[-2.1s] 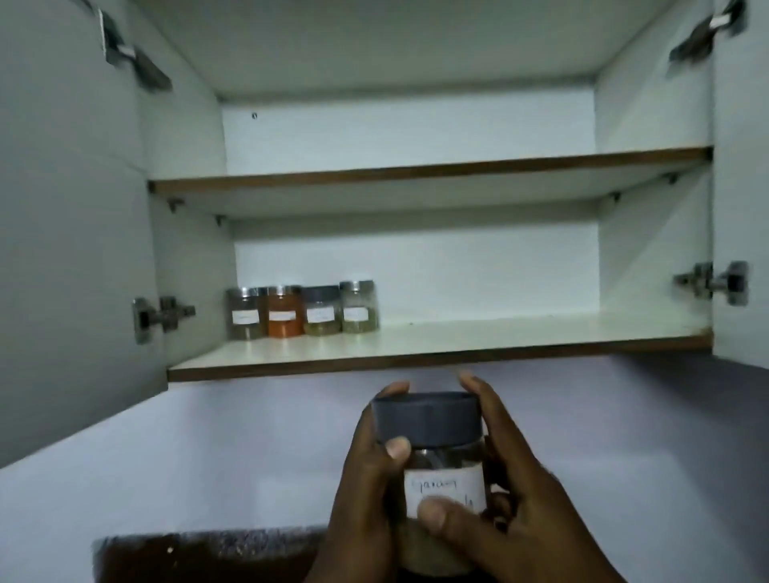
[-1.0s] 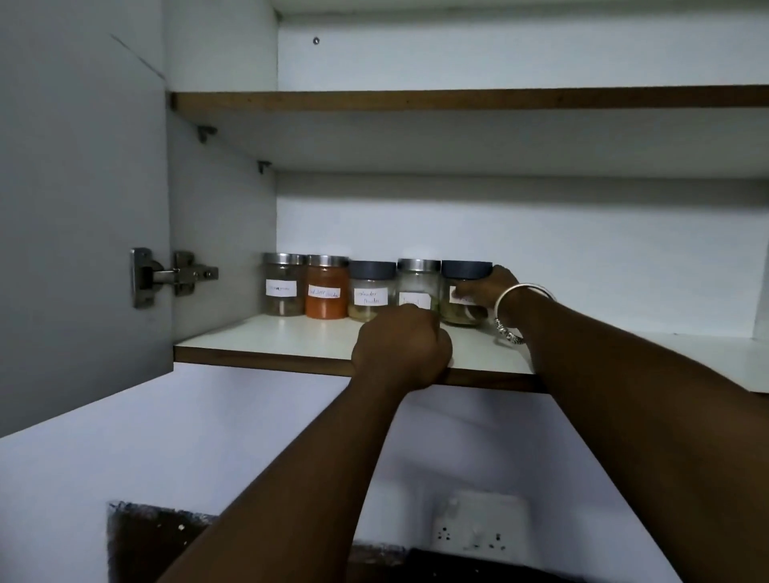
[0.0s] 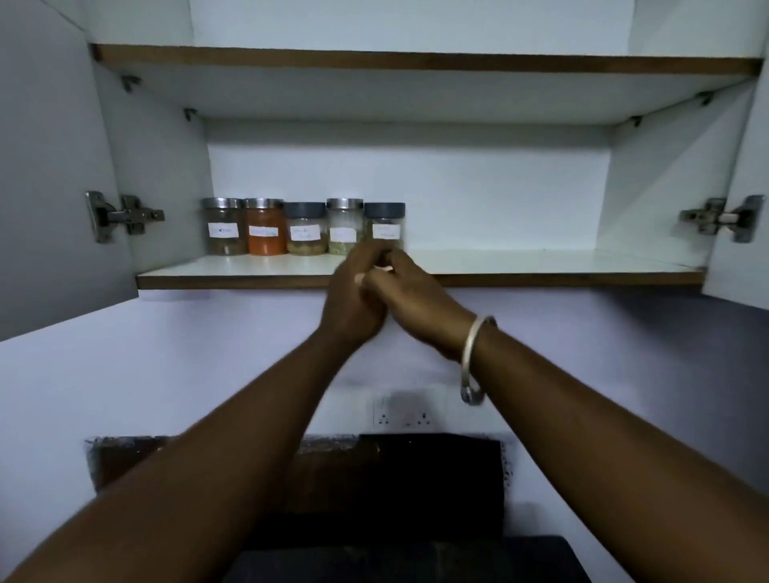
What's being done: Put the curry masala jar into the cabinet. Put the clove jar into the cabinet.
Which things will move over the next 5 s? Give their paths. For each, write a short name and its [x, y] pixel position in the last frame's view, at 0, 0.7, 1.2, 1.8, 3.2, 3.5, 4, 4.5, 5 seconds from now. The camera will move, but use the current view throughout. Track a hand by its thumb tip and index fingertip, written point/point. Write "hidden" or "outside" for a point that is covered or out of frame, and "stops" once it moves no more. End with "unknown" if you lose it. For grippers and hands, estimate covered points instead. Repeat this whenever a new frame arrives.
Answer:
cloves jar with steel lid: hidden outside outside outside outside outside [438, 356] [436, 201] [421, 227]
left hand: [385, 275]/[393, 258] outside outside outside [400, 559]/[421, 538] [391, 539]/[405, 506] [397, 316]/[416, 301] [385, 222]/[380, 243] [376, 237]/[373, 236]
right hand: [358, 275]/[360, 272] outside outside outside [485, 560]/[442, 581] [487, 544]/[454, 495] [417, 383]/[469, 275] [426, 218]/[451, 165] [416, 240]/[435, 201]

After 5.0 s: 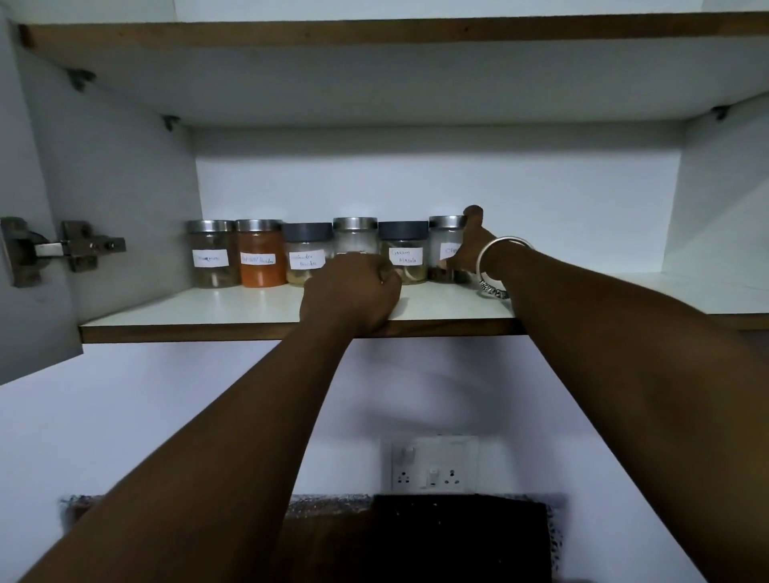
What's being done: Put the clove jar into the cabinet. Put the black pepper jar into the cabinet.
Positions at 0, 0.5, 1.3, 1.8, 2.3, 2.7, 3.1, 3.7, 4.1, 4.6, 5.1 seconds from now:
left hand: [395, 266]/[390, 264] [379, 266]/[379, 268] outside outside outside outside outside outside outside outside [489, 439]/[474, 344]
right hand: [442, 265]/[464, 217] [434, 296]/[470, 284] outside outside outside outside outside outside/[506, 581] outside/[507, 572] outside/[519, 547] [575, 530]/[586, 346]

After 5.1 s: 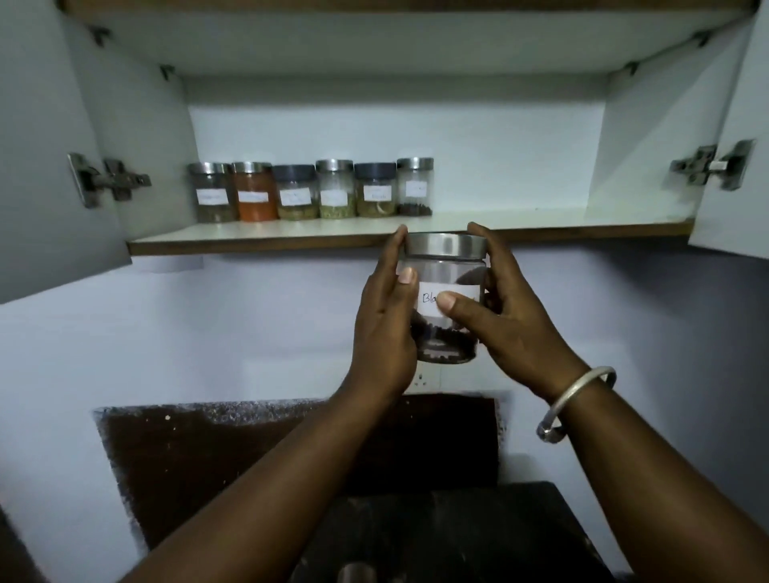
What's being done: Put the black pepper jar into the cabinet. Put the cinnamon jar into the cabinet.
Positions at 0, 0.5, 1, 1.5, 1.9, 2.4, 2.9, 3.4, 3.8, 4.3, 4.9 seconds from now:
black pepper jar with steel lid: [446, 297] [471, 155] [454, 185] stops
cinnamon jar with steel lid: outside outside outside outside outside outside outside outside outside outside [391, 554]
left hand: [408, 265]/[405, 224] [406, 164]/[404, 155] [403, 196]/[404, 201] [405, 195]/[404, 203] [405, 197]/[402, 207] [390, 215]/[404, 198] [305, 549]/[321, 529] outside outside outside [370, 483]/[403, 480]
right hand: [443, 297]/[469, 224] [465, 161]/[485, 126] [448, 190]/[464, 165] [449, 187]/[479, 174] [448, 202]/[463, 197] [409, 229]/[415, 207] [353, 546]/[342, 526] outside outside outside outside/[412, 486]

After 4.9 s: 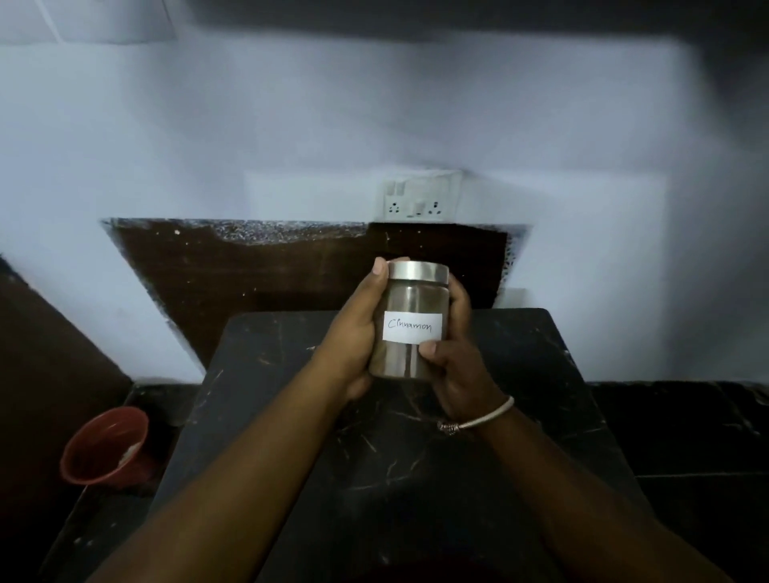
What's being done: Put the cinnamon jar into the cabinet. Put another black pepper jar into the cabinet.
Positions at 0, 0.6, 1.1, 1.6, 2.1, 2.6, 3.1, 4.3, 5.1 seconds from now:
cinnamon jar with steel lid: [412, 320] [451, 290] [578, 47] outside outside outside stops
black pepper jar with grey lid: hidden hidden hidden hidden hidden hidden hidden [337, 412] [368, 283]
left hand: [393, 260]/[424, 268] [436, 218]/[467, 229] outside outside outside outside outside [318, 431]/[328, 408] [348, 288]/[352, 282]
right hand: [414, 347]/[431, 277] [431, 312]/[478, 214] [567, 57]/outside outside outside outside outside [334, 445]/[334, 392] [432, 241]/[381, 267]

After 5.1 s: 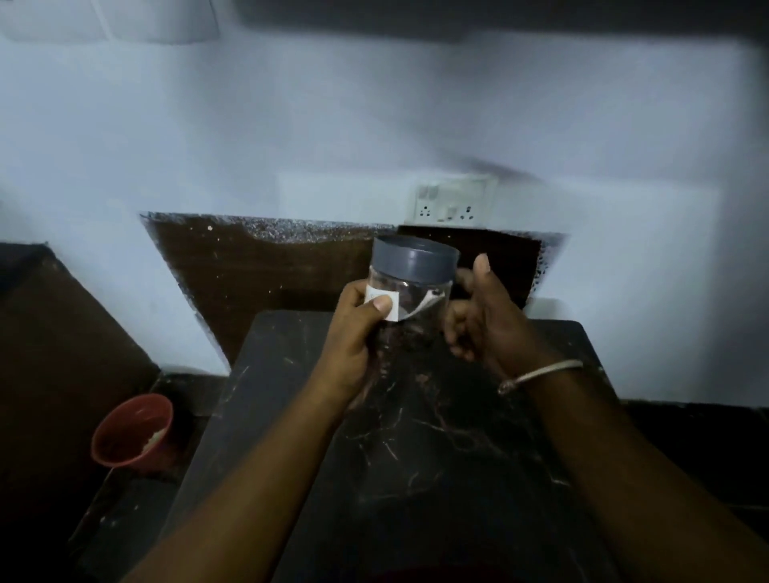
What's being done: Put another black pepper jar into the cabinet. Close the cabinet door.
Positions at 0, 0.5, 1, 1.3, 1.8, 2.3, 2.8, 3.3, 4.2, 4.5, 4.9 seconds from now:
black pepper jar with grey lid: [407, 295] [468, 274] [538, 197] [654, 22] outside outside outside stops
left hand: [387, 300]/[388, 292] [409, 240]/[446, 227] [487, 149]/[476, 105] outside outside outside outside outside unknown
right hand: [479, 255]/[419, 277] [508, 256]/[515, 204] [523, 244]/[583, 130] [616, 103]/outside outside outside outside outside unknown

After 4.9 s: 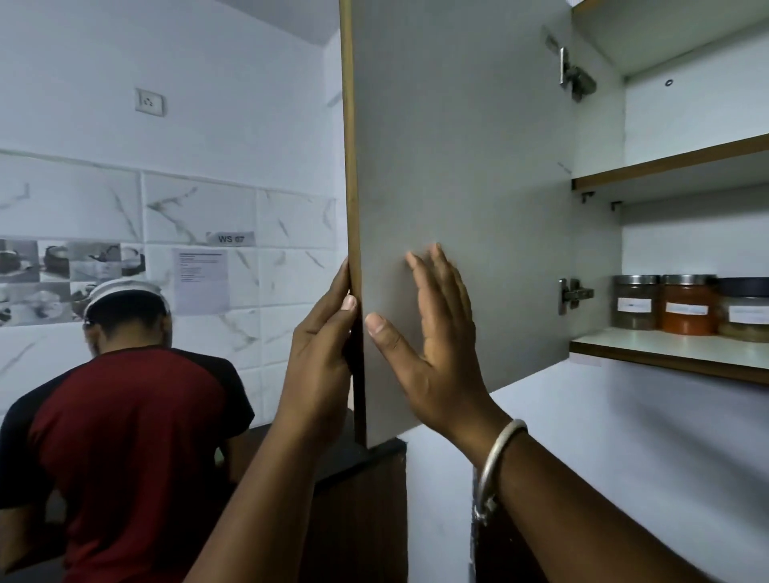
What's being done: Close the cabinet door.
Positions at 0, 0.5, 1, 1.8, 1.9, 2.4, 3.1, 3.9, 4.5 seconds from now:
left wooden cabinet door: [457, 186] outside [762, 149] [765, 160] outside stops
left hand: [355, 301]/[363, 257] outside outside outside outside unknown
right hand: [375, 315]/[411, 249] outside outside outside outside unknown

